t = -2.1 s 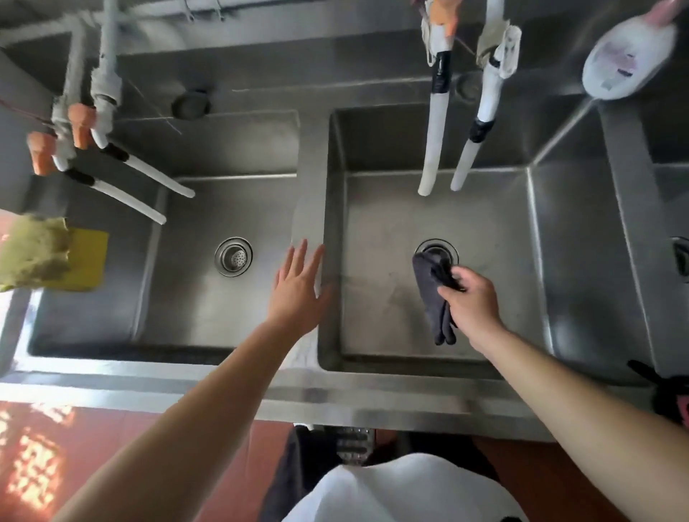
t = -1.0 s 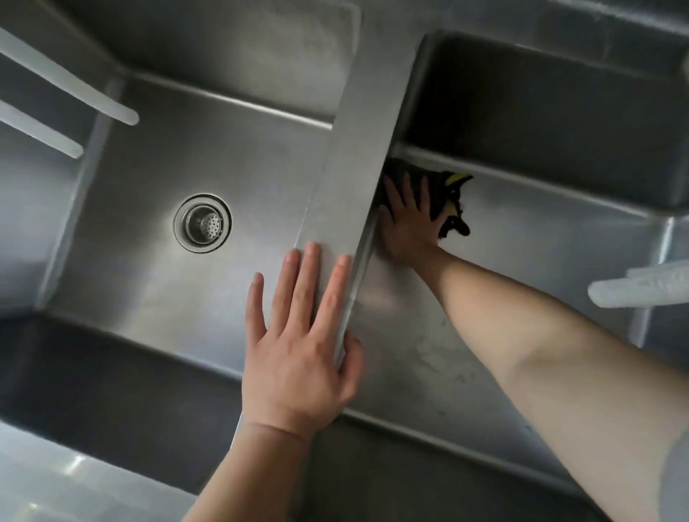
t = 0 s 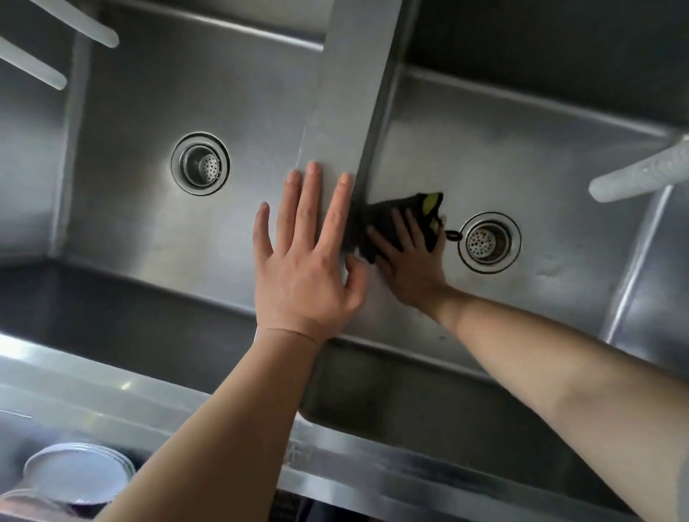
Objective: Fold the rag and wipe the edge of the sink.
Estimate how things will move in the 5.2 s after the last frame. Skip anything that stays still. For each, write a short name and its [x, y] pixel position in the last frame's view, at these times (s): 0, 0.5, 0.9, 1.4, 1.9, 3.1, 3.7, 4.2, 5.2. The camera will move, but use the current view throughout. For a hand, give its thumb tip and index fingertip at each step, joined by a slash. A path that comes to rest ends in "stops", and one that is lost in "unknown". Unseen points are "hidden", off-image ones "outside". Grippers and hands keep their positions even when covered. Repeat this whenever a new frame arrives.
gray rag with yellow lining: [398, 224] [373, 281] [467, 328] [371, 303] [525, 281] [483, 346] [468, 337] [563, 371] [564, 342]
left hand: [350, 259]/[336, 176] [347, 258]/[336, 174] [342, 258]/[336, 175] [342, 258]/[334, 176] [340, 257]/[334, 177] [467, 387]/[486, 347] [445, 362]/[479, 354] [534, 385]/[572, 383] [539, 381]/[568, 373]
right hand: [380, 252]/[375, 226] [352, 331]/[344, 310] [483, 375]/[460, 359] [386, 337]/[348, 338] [498, 303]/[496, 263] outside outside outside outside

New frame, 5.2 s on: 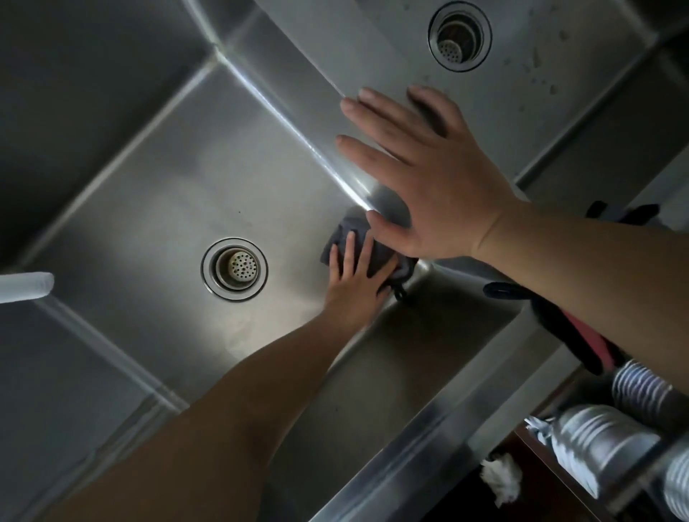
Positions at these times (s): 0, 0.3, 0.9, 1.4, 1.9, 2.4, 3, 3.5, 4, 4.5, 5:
gray rag with yellow lining: [366, 250] [391, 268] [317, 307] [225, 179] [216, 106] [179, 139] [153, 260] [162, 329] [262, 380] [271, 396] [278, 347]
left hand: [386, 294]/[394, 263] [387, 308]/[410, 275] [330, 340]/[340, 307] [267, 196]/[239, 162] [262, 110]/[224, 80] [216, 156]/[184, 122] [203, 268]/[169, 243] [207, 327]/[170, 316] [287, 406]/[276, 366] [258, 412]/[246, 400] [271, 363]/[279, 340]
right hand: [372, 201]/[350, 129] [374, 202]/[352, 131] [377, 199]/[354, 132] [331, 294]/[303, 239] [333, 289]/[323, 217] [326, 290]/[311, 216] [332, 293]/[312, 218] [342, 289]/[319, 224] [330, 370]/[332, 340] [381, 396]/[385, 368] [392, 401]/[392, 379]

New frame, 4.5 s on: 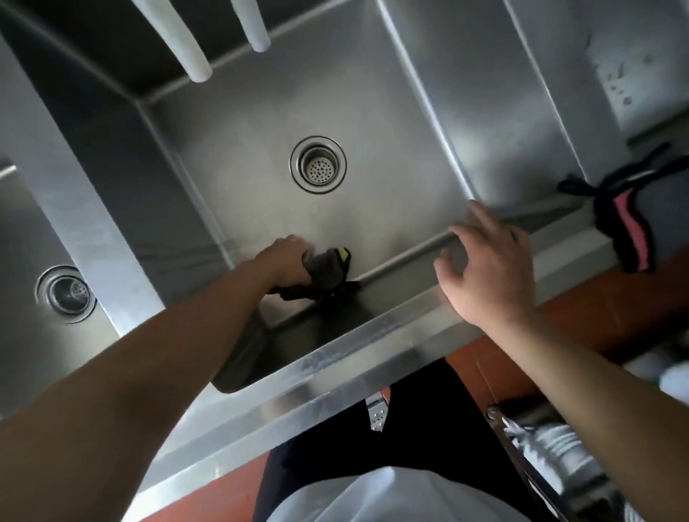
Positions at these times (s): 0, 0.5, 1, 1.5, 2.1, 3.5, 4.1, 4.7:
gray rag with yellow lining: [322, 272] [345, 226] [395, 265] [363, 300] [289, 322] [402, 299] [219, 313] [234, 362]
left hand: [306, 282]/[302, 266] [338, 237]/[347, 223] [392, 269]/[399, 264] [352, 312]/[373, 301] [266, 374]/[300, 337] [287, 480]/[212, 460] outside/[96, 516] outside/[109, 510]
right hand: [450, 252]/[454, 238] [460, 254]/[461, 243] [447, 250]/[456, 211] [448, 253]/[459, 217] [441, 258]/[447, 224] [402, 420]/[370, 369] [150, 435]/[130, 384] [207, 496]/[172, 456]

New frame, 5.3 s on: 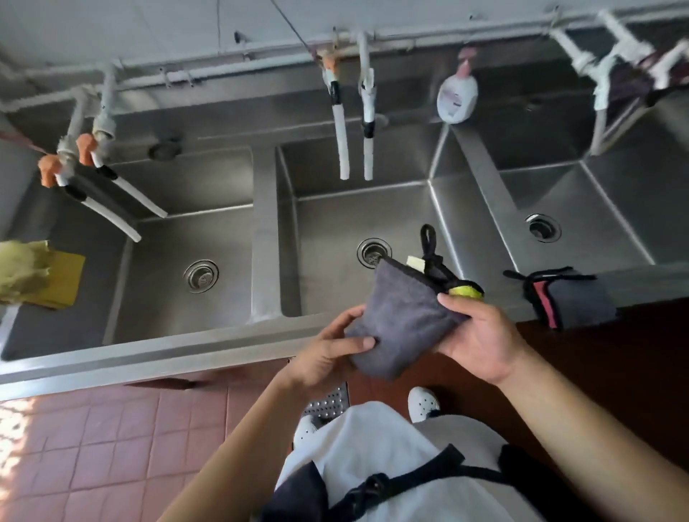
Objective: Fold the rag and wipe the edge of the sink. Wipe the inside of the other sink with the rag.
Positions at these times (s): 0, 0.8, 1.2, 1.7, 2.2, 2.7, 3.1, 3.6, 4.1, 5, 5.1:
gray rag with yellow lining: [407, 315] [457, 304] [468, 306] stops
gray rag with pink lining: [570, 299] [570, 299] [570, 299] [568, 300] [619, 271] [511, 189] [493, 194] [569, 235] [604, 213] [526, 202] [501, 220]
left hand: [374, 352]/[378, 319] [469, 353]/[462, 300] [457, 322]/[453, 298] [548, 337]/[557, 310] [630, 281]/[624, 263] [532, 190]/[533, 193] [511, 207]/[500, 189] [566, 230]/[588, 226] [646, 210]/[640, 197] [519, 204]/[496, 183] [518, 205]/[495, 183]
right hand: [430, 298]/[401, 285] [503, 313]/[485, 291] [522, 311]/[523, 271] [591, 303]/[597, 315] [648, 254]/[652, 249] [647, 270]/[634, 258] [648, 276]/[639, 267] [608, 214]/[603, 221] [605, 205]/[593, 220] [518, 211]/[518, 197] [499, 235]/[493, 220]

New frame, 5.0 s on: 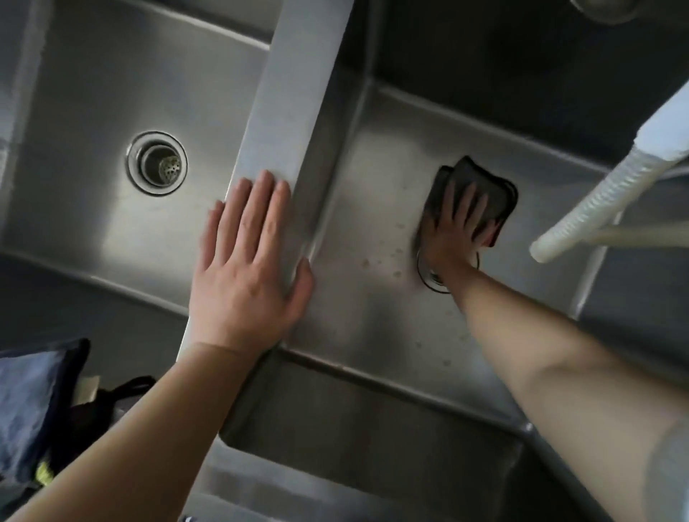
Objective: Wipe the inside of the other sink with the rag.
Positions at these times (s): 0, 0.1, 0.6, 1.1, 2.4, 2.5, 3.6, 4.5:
gray rag with pink lining: [470, 200] [402, 210] [417, 189] [355, 230] [420, 233] [450, 220] [562, 286] [494, 345]
left hand: [300, 256]/[270, 182] [299, 255]/[270, 180] [296, 256]/[271, 183] [292, 253]/[273, 183] [335, 299]/[341, 212] [366, 318]/[396, 247] [404, 322]/[378, 254] [402, 328]/[378, 259]
right hand: [432, 213]/[457, 187] [366, 238]/[383, 205] [388, 210]/[395, 181] [324, 260]/[329, 229] [394, 254]/[396, 222] [415, 236]/[423, 205] [523, 288]/[544, 265] [472, 381]/[461, 350]

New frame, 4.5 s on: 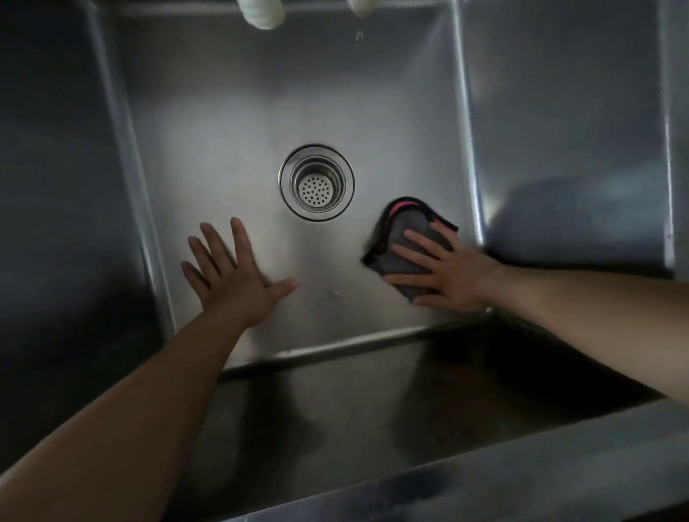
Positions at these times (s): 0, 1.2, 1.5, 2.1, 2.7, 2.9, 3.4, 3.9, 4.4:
gray rag with pink lining: [411, 245] [380, 290] [347, 298] [275, 256] [221, 343] [217, 388] [190, 491] [183, 441] outside
left hand: [305, 280]/[234, 218] [217, 286]/[208, 249] [76, 497]/[25, 420] [50, 516]/outside outside outside outside [41, 521]/outside outside
right hand: [411, 296]/[386, 271] [388, 323]/[360, 318] [356, 331]/[325, 332] [254, 281]/[238, 250] [190, 394]/[193, 367] [183, 386]/[211, 410] [211, 520]/[176, 486] [124, 451]/[121, 457] outside/[100, 514]

